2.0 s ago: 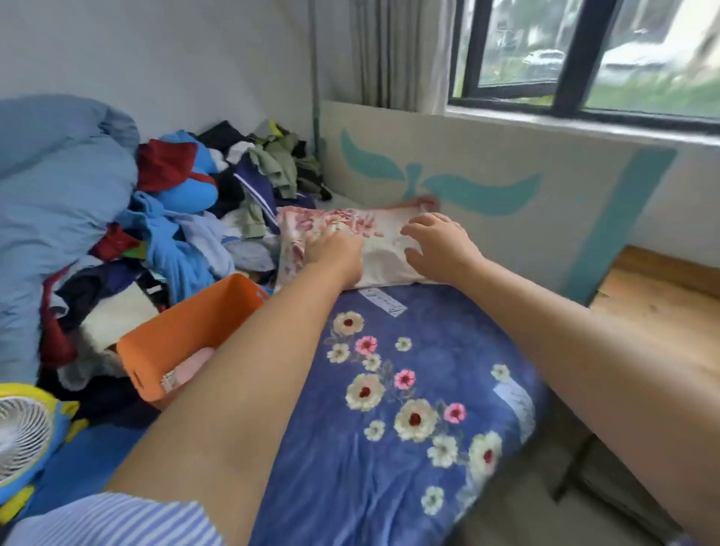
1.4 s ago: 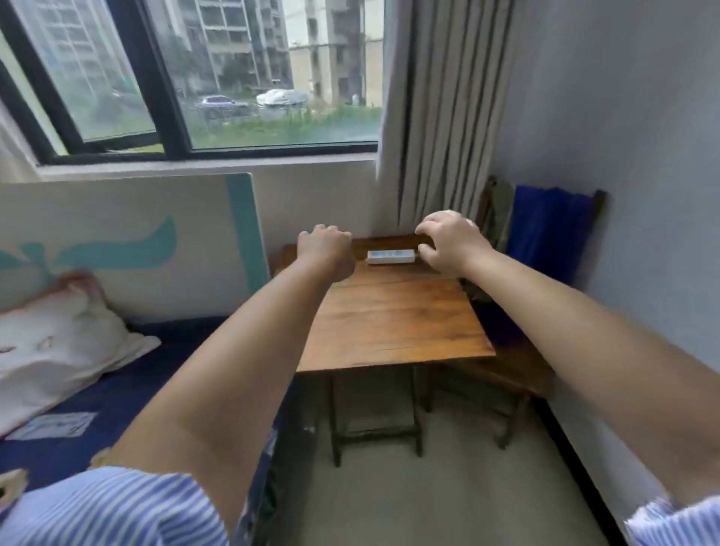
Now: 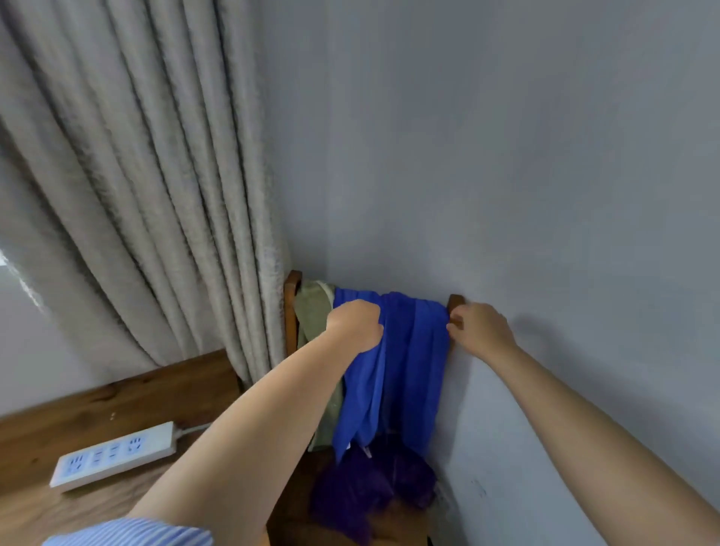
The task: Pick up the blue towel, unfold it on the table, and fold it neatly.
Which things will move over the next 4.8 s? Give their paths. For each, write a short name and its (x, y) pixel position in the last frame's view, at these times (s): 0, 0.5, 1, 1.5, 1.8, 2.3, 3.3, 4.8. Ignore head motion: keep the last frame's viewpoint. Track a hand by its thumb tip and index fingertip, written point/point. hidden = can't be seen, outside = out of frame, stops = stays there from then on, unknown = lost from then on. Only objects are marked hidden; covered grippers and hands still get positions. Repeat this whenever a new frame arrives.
blue towel: (416, 366) (416, 366) (432, 349) (464, 364) (451, 357) (282, 486) outside outside
left hand: (376, 316)/(367, 324) (408, 305)/(408, 302) (426, 308)/(423, 321) (425, 308)/(428, 308) (403, 301)/(405, 304) (134, 402)/(128, 436) outside outside
right hand: (453, 318)/(457, 324) (443, 347)/(449, 329) (462, 312)/(460, 314) (501, 328)/(503, 330) (500, 329)/(501, 334) (351, 409)/(339, 447) outside outside

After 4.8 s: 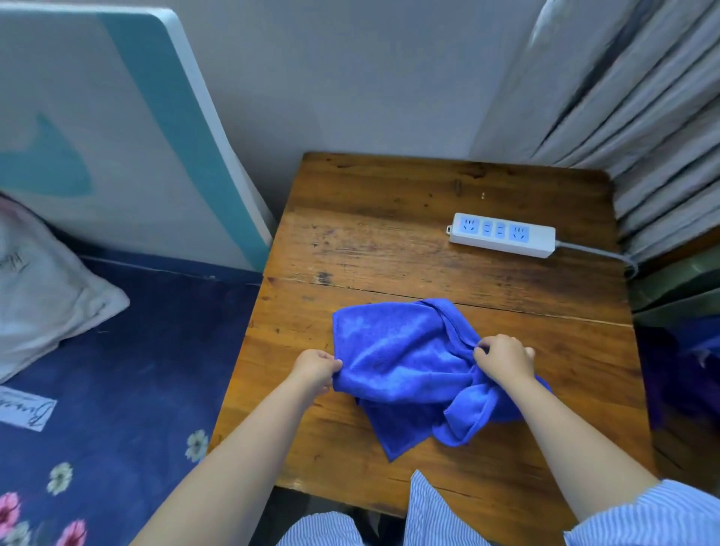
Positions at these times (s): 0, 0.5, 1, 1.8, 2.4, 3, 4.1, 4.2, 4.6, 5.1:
blue towel: (414, 371) (423, 370) (330, 173) (354, 308) (362, 378) (370, 366) (367, 340) (370, 335) (371, 326) (371, 322)
left hand: (340, 362)/(339, 366) (318, 316)/(329, 308) (154, 84)/(142, 58) (252, 363)/(255, 358) (273, 417)/(261, 418) (299, 324)/(288, 325) (286, 250)/(295, 255) (286, 246)/(294, 248) (302, 246)/(302, 245) (301, 241)/(297, 245)
right hand: (481, 342)/(478, 343) (498, 305)/(497, 304) outside (461, 357)/(454, 366) (454, 438)/(460, 440) (423, 310)/(421, 287) (451, 249)/(441, 252) (452, 241)/(446, 246) (447, 249)/(448, 242) (443, 243)/(441, 248)

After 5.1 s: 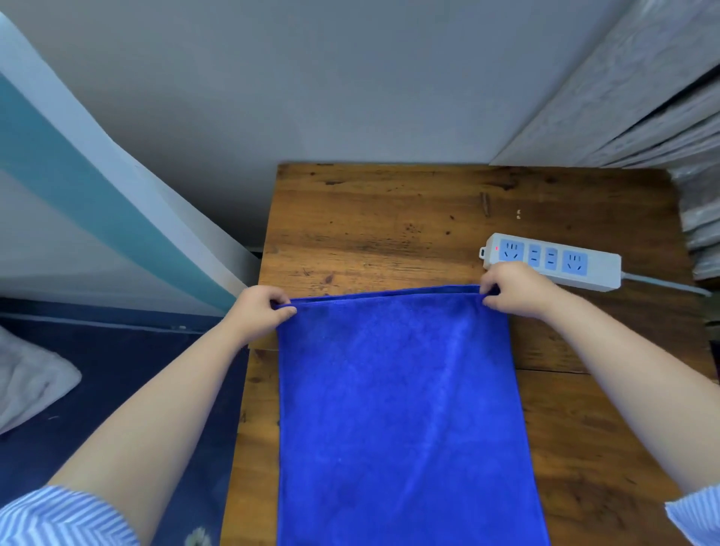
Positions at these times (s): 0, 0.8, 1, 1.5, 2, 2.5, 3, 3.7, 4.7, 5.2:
blue towel: (403, 419) (395, 430) (392, 374) (383, 465) (374, 336) (370, 432) (377, 470) (382, 464) (383, 441) (385, 467)
left hand: (293, 306)/(289, 312) (149, 291)/(180, 268) (68, 307)/(114, 271) outside outside/(4, 186) (206, 501)/(213, 492) outside (323, 394)/(319, 384) (297, 315)/(297, 289) (251, 363)/(256, 359)
right hand: (483, 297)/(480, 301) (648, 267)/(616, 251) outside/(694, 268) outside outside (550, 504)/(535, 497) outside (395, 388)/(392, 360) (454, 319)/(454, 295) (508, 360)/(500, 346)

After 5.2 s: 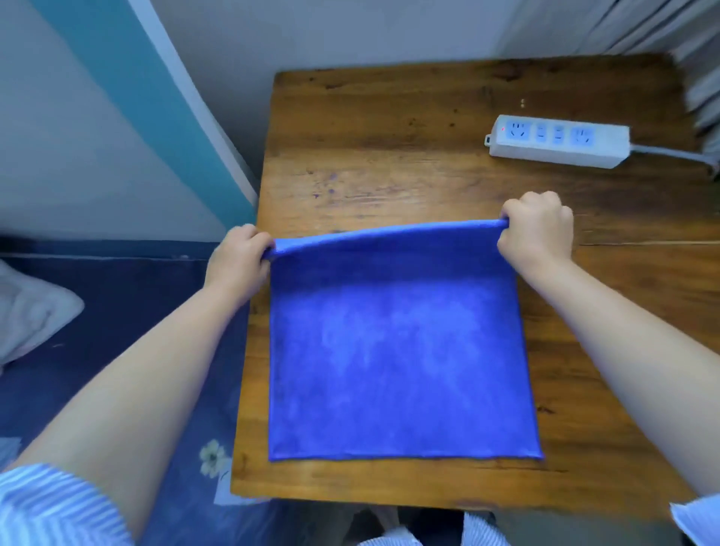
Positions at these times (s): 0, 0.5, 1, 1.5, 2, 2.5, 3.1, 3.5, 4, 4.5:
blue towel: (399, 343) (390, 399) (396, 403) (397, 402) (397, 407) (403, 395) (401, 394) (399, 393) (341, 411) (320, 389)
left hand: (258, 254)/(263, 251) (243, 428)/(251, 426) (247, 476)/(256, 471) (265, 472)/(276, 463) (357, 366)/(359, 339) (327, 343)/(309, 307) (394, 382)/(380, 334) (400, 388)/(387, 342) (285, 425)/(289, 410) (244, 464)/(255, 452)
right hand: (521, 223)/(511, 216) (550, 428)/(538, 421) (552, 473)/(542, 463) (544, 478)/(533, 475) (414, 372)/(400, 353) (477, 351)/(484, 303) (503, 410)/(548, 382) (499, 407)/(510, 405) (359, 418)/(355, 400) (267, 416)/(278, 396)

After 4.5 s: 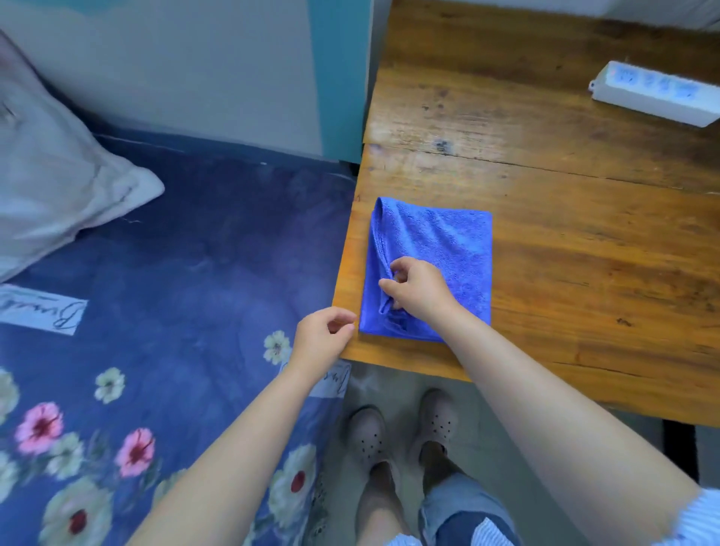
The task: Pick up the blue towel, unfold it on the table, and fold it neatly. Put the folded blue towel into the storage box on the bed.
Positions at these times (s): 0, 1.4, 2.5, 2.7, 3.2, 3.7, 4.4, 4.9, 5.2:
blue towel: (433, 259) (437, 269) (314, 520) outside hidden hidden outside outside outside
left hand: (346, 323)/(353, 316) (415, 329)/(382, 298) (252, 522)/(244, 486) outside unknown
right hand: (381, 275)/(384, 268) (479, 358)/(453, 334) (371, 373)/(332, 376) outside/(148, 542) outside unknown

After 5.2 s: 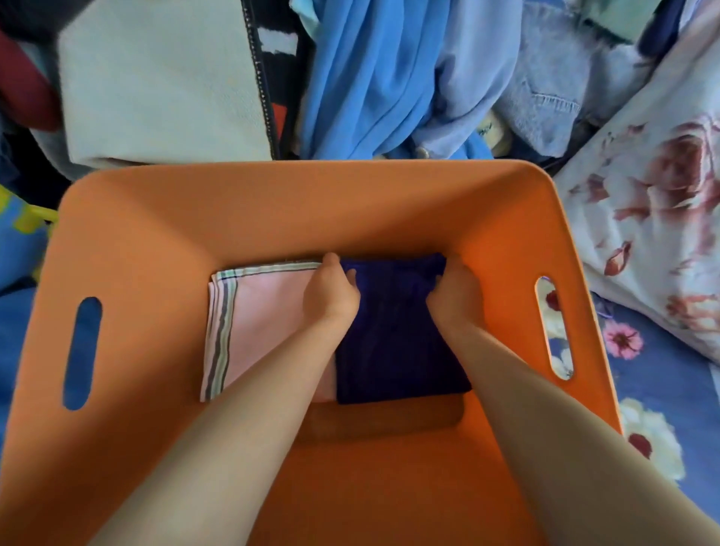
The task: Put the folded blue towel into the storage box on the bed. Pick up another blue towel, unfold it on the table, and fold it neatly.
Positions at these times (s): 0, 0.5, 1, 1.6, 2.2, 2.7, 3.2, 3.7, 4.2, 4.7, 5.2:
left hand: (346, 267)/(335, 263) (383, 317)/(368, 303) (370, 306)/(357, 264) outside/(348, 494) unknown
right hand: (436, 285)/(443, 262) (418, 305)/(420, 272) (411, 314)/(423, 276) outside/(565, 494) unknown

